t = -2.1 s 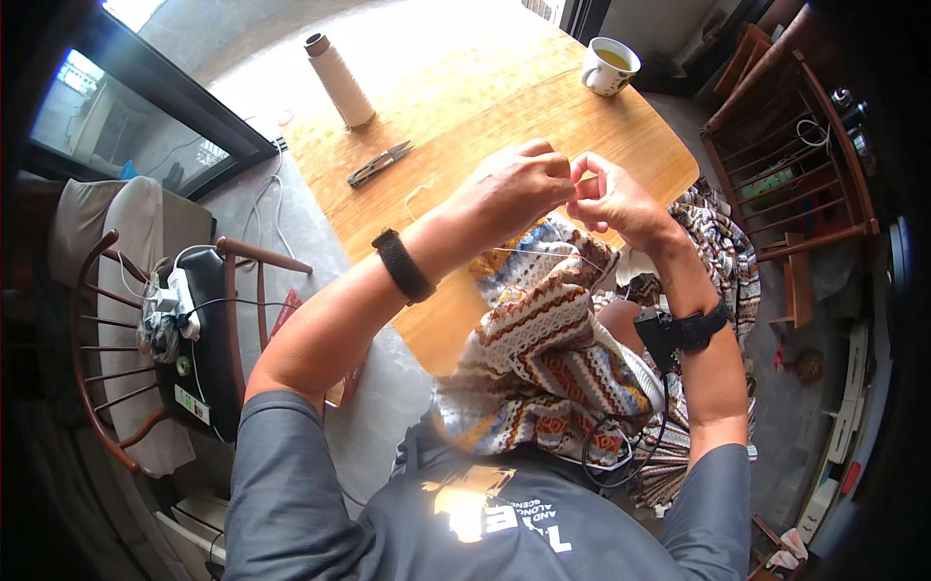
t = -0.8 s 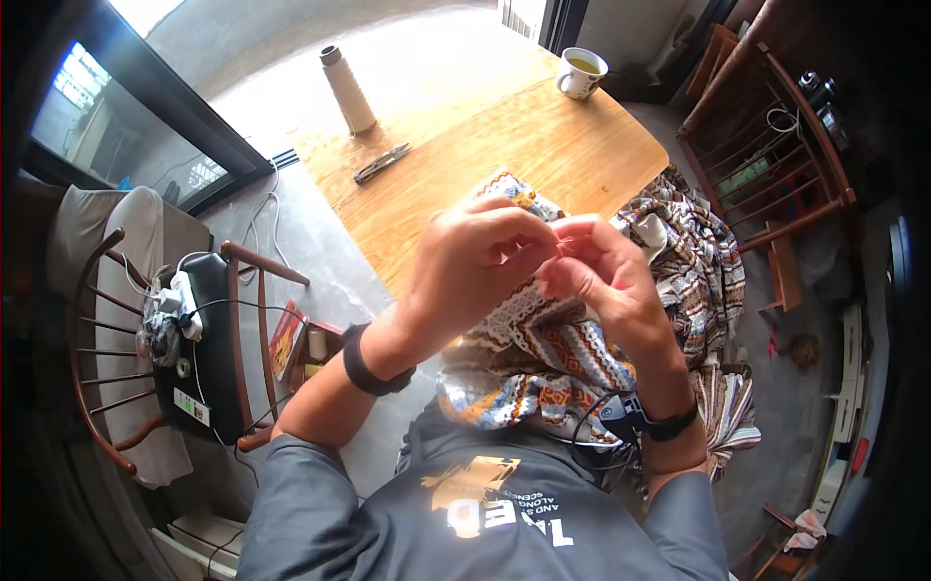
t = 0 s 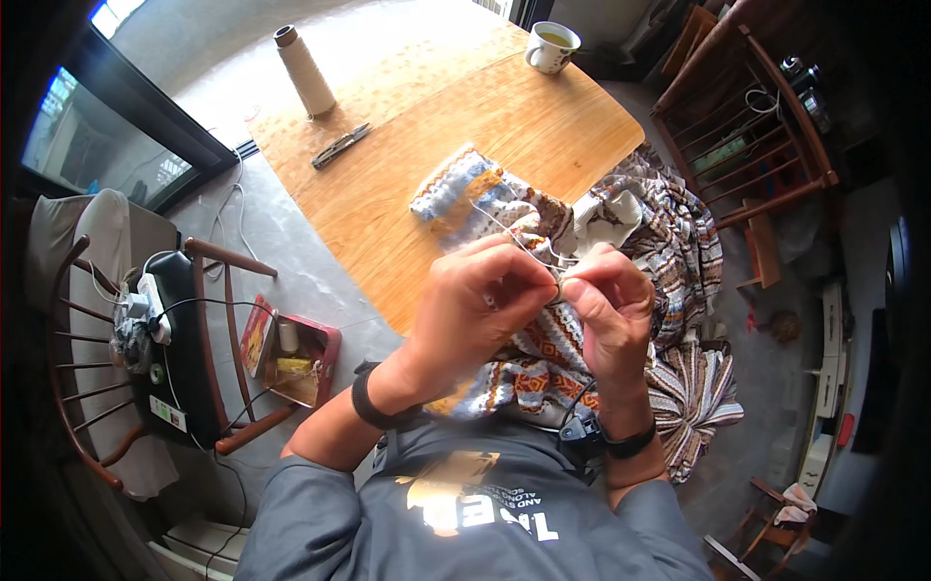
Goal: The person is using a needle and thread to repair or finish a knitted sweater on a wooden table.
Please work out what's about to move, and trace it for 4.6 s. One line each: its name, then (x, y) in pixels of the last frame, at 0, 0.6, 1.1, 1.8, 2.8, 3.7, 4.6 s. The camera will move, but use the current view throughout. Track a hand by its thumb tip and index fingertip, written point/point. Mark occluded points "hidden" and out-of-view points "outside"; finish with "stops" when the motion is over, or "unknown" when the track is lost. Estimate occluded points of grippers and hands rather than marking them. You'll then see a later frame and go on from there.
needle with white thread: (557, 277) (571, 282) (571, 287) (577, 292) (567, 268) (595, 301) (610, 303)
left hand: (546, 287)/(543, 279) (554, 292)/(558, 281) (554, 299)/(562, 285) (561, 305)/(567, 292) (520, 249)/(522, 241) (589, 310)/(587, 304) (590, 304)/(598, 298)
right hand: (571, 281)/(574, 277) (570, 292)/(580, 282) (573, 298)/(584, 288) (578, 305)/(586, 296) (599, 283)/(634, 218) (602, 308)/(604, 303) (610, 312)/(619, 306)

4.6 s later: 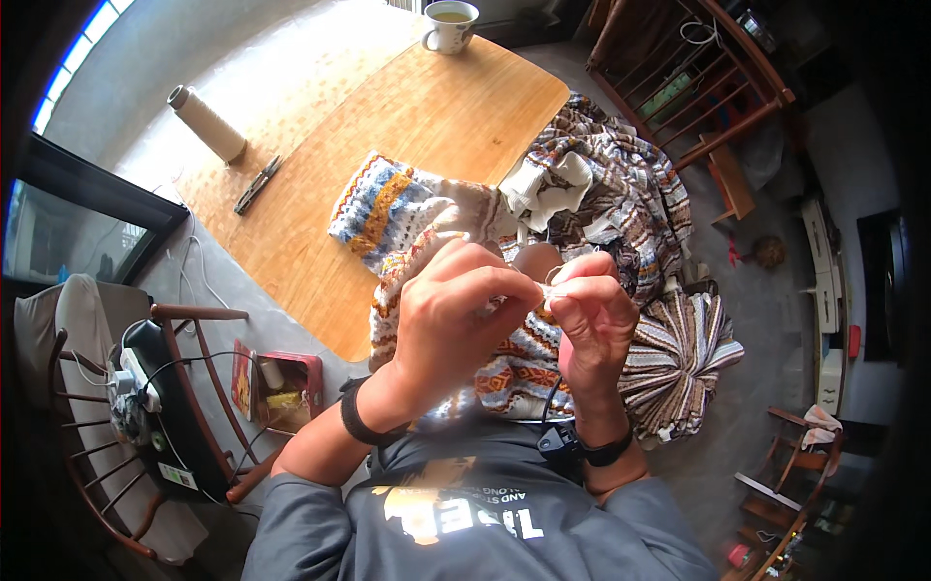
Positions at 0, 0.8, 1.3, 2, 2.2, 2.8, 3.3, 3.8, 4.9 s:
needle with white thread: (545, 290) (547, 295) (549, 298) (583, 272) (590, 266) (595, 272) (590, 287) (450, 254) (444, 249)
tied bundle of striped knitwear: (678, 362) (678, 362) (678, 362) (678, 362) (678, 362) (678, 362) (678, 362) (684, 365) (695, 453)
left hand: (525, 295)/(529, 289) (530, 305)/(534, 297) (531, 308)/(534, 300) (552, 271)/(556, 262) (558, 276)/(562, 265) (551, 266)/(542, 271) (510, 292)/(495, 292) (444, 244)/(430, 248) (445, 228)/(438, 232)
right hand: (549, 300)/(557, 292) (550, 308)/(559, 298) (553, 314)/(561, 303) (656, 268)/(623, 278) (664, 263)/(632, 273) (683, 246)/(674, 245) (679, 254)/(672, 251) (665, 381)/(669, 376) (657, 493)/(655, 500)

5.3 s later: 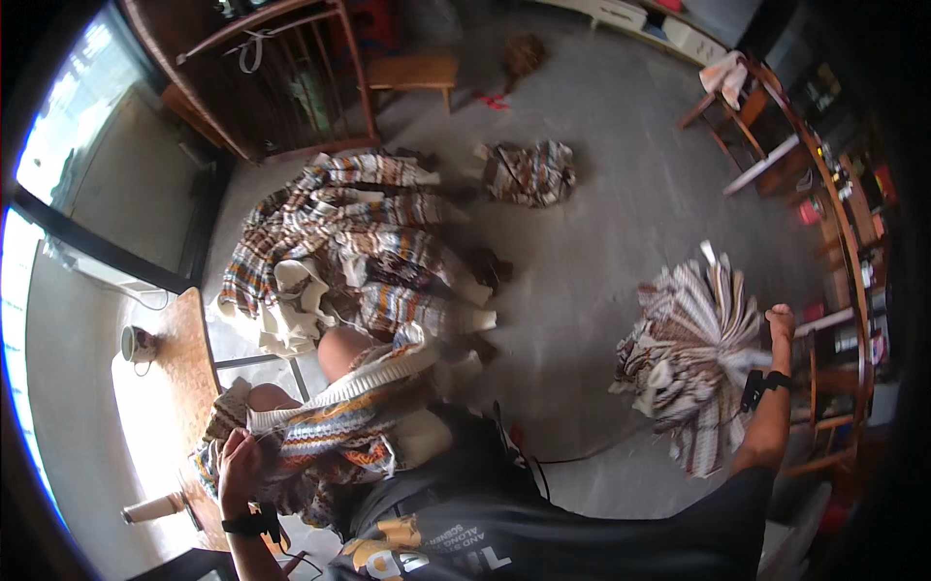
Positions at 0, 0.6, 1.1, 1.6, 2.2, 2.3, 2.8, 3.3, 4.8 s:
needle with white thread: (255, 437) (230, 451) (256, 470) (236, 468) (254, 473) (253, 470) (252, 473) (252, 476) (254, 480)
left hand: (246, 447)/(245, 450) (225, 459)/(228, 462) (255, 483)/(261, 481) (243, 476)/(234, 475) (257, 480)/(255, 473) (259, 477)/(255, 473) (256, 478)/(242, 481) (260, 482)/(245, 482) (271, 490)/(251, 493)
right hand: (748, 301)/(753, 298) (277, 475)/(230, 421) (250, 453)/(249, 450) (248, 482)/(229, 465) (252, 472)/(252, 470) (252, 470)/(250, 468) (256, 472)/(249, 463) (256, 480)/(249, 471) (265, 493)/(265, 476)

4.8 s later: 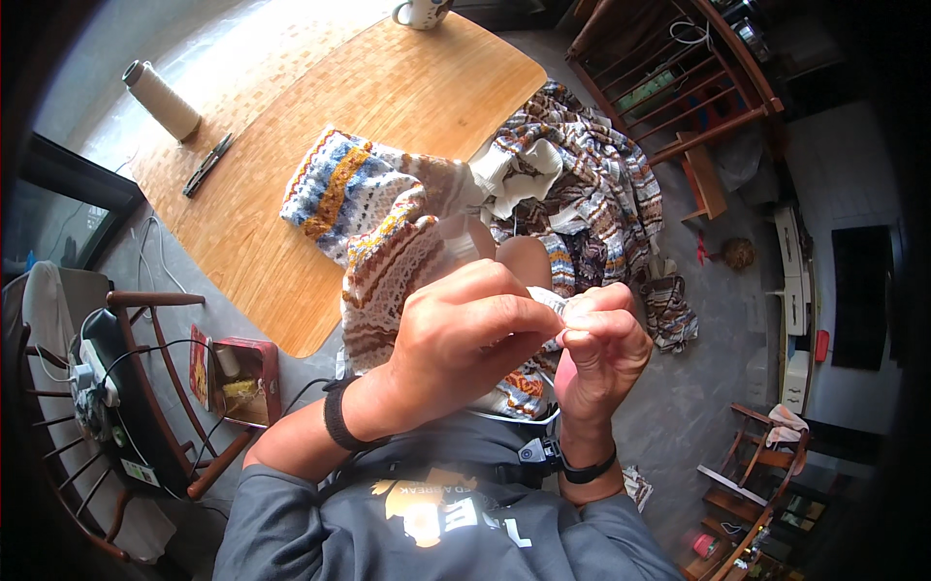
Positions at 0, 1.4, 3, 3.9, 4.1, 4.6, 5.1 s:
needle with white thread: (561, 312) (572, 277) (540, 251) (403, 243) (374, 251) (492, 283) (510, 250)
left hand: (544, 333)/(553, 320) (536, 295)/(554, 282) (520, 227)/(514, 223) (227, 170)/(238, 150) (195, 208)/(201, 183) (487, 286)/(499, 234) (500, 254)/(508, 248)
right hand: (562, 337)/(570, 321) (551, 292)/(560, 284) (552, 276)/(552, 270) (509, 280)/(509, 276) (500, 277)/(499, 274) (505, 288)/(508, 284) (525, 255)/(521, 251)

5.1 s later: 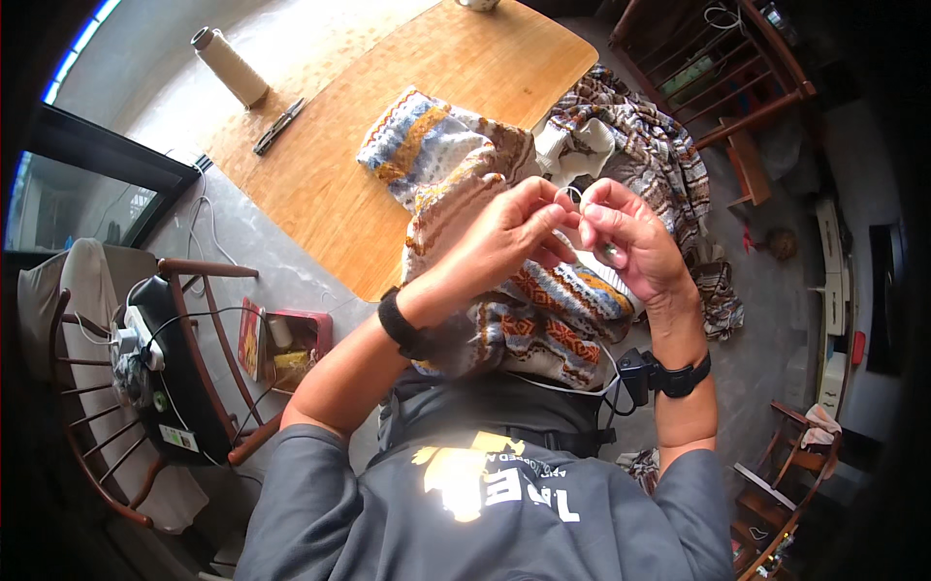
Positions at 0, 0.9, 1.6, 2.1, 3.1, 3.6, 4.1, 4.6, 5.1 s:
patterned knitted sweater with blue and orange bands: (495, 283) (495, 283) (495, 283) (495, 283) (508, 270) (548, 274) (464, 244) (469, 241) (481, 244)
needle with white thread: (575, 203) (577, 215) (621, 303) (669, 285) (718, 386) (711, 364) (705, 348) (639, 273) hidden
left hand: (567, 206)/(573, 203) (570, 237)/(557, 248) (542, 347)/(531, 358) (658, 314)/(666, 285) (586, 316)/(604, 296) (623, 219)/(615, 208) (372, 77)/(402, 83) (377, 163)/(403, 122) (541, 224)/(536, 219)
right hand: (589, 208)/(585, 204) (607, 193)/(609, 192) (690, 256)/(691, 257) (688, 278)/(695, 279) (782, 353)/(778, 355) (588, 361)/(588, 334) (736, 373)/(738, 375) (653, 276)/(662, 240) (698, 234)/(697, 232)

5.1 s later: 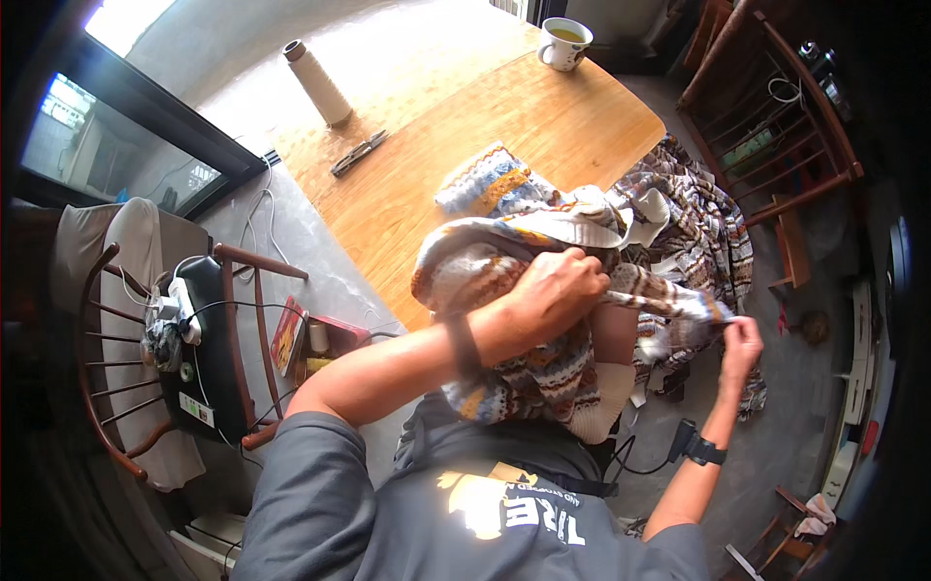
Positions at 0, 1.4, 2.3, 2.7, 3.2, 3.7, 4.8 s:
patterned knitted sweater with blue and orange bands: (531, 298) (520, 281) (524, 290) (523, 292) (525, 297) (519, 294) (526, 287)
needle with white thread: hidden (592, 272) (606, 284) (606, 286) (605, 278) (604, 274) (695, 250)
left hand: (590, 291)/(587, 285) (546, 277)/(554, 263) (560, 300)/(576, 270) (562, 301)/(578, 268) (571, 302)/(582, 273) (579, 305)/(586, 271) (557, 285)/(570, 286)
right hand: (733, 317)/(732, 314) (590, 287)/(593, 271) (585, 324)/(587, 322) (578, 331)/(578, 327) (586, 322)/(591, 318) (593, 303)/(601, 300) (836, 190)/(832, 192)

